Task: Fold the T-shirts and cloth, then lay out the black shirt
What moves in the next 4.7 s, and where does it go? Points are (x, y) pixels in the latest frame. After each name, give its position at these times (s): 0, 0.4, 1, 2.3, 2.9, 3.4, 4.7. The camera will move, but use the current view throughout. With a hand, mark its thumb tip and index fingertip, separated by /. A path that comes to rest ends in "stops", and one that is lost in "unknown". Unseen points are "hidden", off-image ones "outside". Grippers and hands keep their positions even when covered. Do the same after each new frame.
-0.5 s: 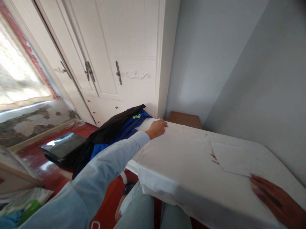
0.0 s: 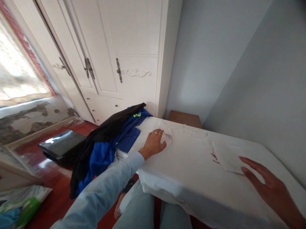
white T-shirt: (184, 165) (180, 166) (176, 167) (174, 161) (173, 160) (175, 160) (174, 166)
left hand: (164, 142)/(164, 132) (155, 141)/(153, 135) (151, 139)/(152, 136) (149, 137)/(150, 138) (147, 137)/(148, 138) (157, 141)/(157, 138) (159, 139)/(157, 133)
right hand: (242, 168)/(239, 160) (168, 136)/(172, 129) (169, 131)/(172, 126) (163, 123)/(158, 121) (162, 122)/(160, 123) (158, 126)/(156, 125) (165, 141)/(164, 143)

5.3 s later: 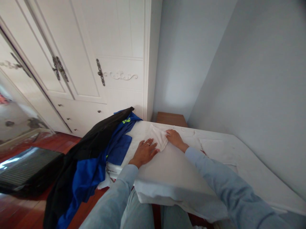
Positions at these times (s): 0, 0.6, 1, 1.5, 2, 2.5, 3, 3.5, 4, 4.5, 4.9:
white T-shirt: (172, 169) (173, 169) (172, 168) (175, 169) (177, 170) (182, 168) (176, 165) (176, 164) (185, 165) (185, 170) (182, 166)
left hand: (158, 150)/(157, 145) (159, 152)/(158, 145) (161, 157)/(162, 150) (161, 161)/(162, 149) (150, 151)/(148, 140) (161, 140)/(159, 133) (157, 137)/(155, 130) (159, 136)/(155, 132) (171, 170)/(167, 158) (149, 171)/(147, 157) (138, 195)/(130, 184)
right hand: (167, 135)/(165, 133) (171, 131)/(169, 130) (159, 136)/(157, 133) (159, 137)/(158, 132) (174, 144)/(169, 135) (203, 144)/(202, 139) (196, 139)/(194, 134) (198, 143)/(195, 136) (212, 195)/(205, 174) (239, 198)/(235, 178) (229, 216)/(232, 205)

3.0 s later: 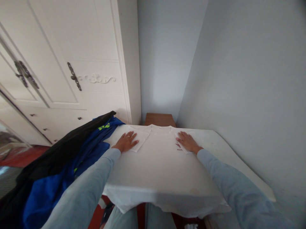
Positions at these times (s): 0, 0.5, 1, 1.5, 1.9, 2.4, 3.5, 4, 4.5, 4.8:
white T-shirt: (159, 169) (158, 167) (163, 169) (162, 174) (162, 169) hidden (163, 207) (166, 211) (173, 218) (176, 187)
left hand: (138, 141)/(137, 134) (139, 140)/(137, 136) (148, 176)/(146, 163) (123, 181)/(123, 166) (115, 208)/(107, 197) unknown
right hand: (178, 139)/(177, 134) (178, 144)/(177, 136) (189, 197)/(183, 175) (214, 196)/(211, 175) (207, 215)/(212, 202) unknown

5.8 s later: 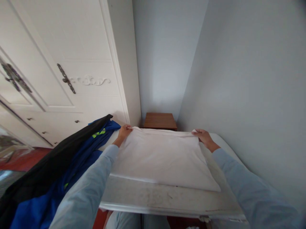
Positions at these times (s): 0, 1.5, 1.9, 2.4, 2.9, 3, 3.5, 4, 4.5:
white T-shirt: (164, 158) (161, 160) (162, 158) (161, 157) (161, 158) (161, 158) (159, 155) (158, 157) (156, 157)
left hand: (131, 129)/(130, 127) (134, 126)/(131, 126) (129, 137)/(125, 137) (129, 138)/(127, 138) (132, 131)/(131, 129) (129, 130)/(128, 128) (125, 132)/(124, 131) (125, 139)/(122, 142) (119, 139)/(119, 141)
right hand: (192, 133)/(193, 131) (191, 132)/(190, 131) (197, 139)/(199, 138) (198, 146)/(199, 144) (191, 134)/(192, 133) (191, 133)/(191, 131) (189, 132)/(190, 131) (189, 138)/(191, 139) (187, 137)/(187, 136)

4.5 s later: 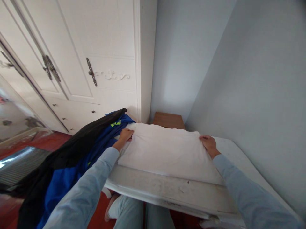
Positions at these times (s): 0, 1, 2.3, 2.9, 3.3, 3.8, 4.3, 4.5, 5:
white T-shirt: (166, 153) (166, 152) (154, 152) (155, 156) (165, 148) (164, 148) (163, 148) (164, 145) (164, 149)
left hand: (133, 131)/(133, 133) (132, 129)/(133, 129) (134, 134)/(134, 127) (130, 134)/(133, 126) (131, 132)/(135, 127) (132, 131)/(133, 125) (132, 133)/(134, 127) (131, 132)/(134, 127) (129, 138)/(126, 133)

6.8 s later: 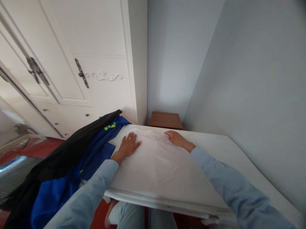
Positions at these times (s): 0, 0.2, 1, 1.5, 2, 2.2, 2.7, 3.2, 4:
white T-shirt: (163, 162) (161, 162) (159, 168) (159, 168) (159, 167) (160, 167) (159, 164) stops
left hand: (139, 142)/(137, 135) (138, 141)/(135, 135) (147, 139)/(151, 137) (147, 139)/(150, 138) (147, 142)/(149, 143) (148, 141)/(150, 142) (147, 132)/(149, 130) (145, 138)/(150, 134) (147, 131)/(148, 132)
right hand: (169, 137)/(164, 135) (166, 136)/(163, 135) (169, 141)/(164, 137) (169, 140)/(168, 140) (166, 140)/(164, 138) (167, 141)/(166, 140) (166, 136)/(164, 134) (168, 139)/(167, 141) (169, 136)/(175, 138)

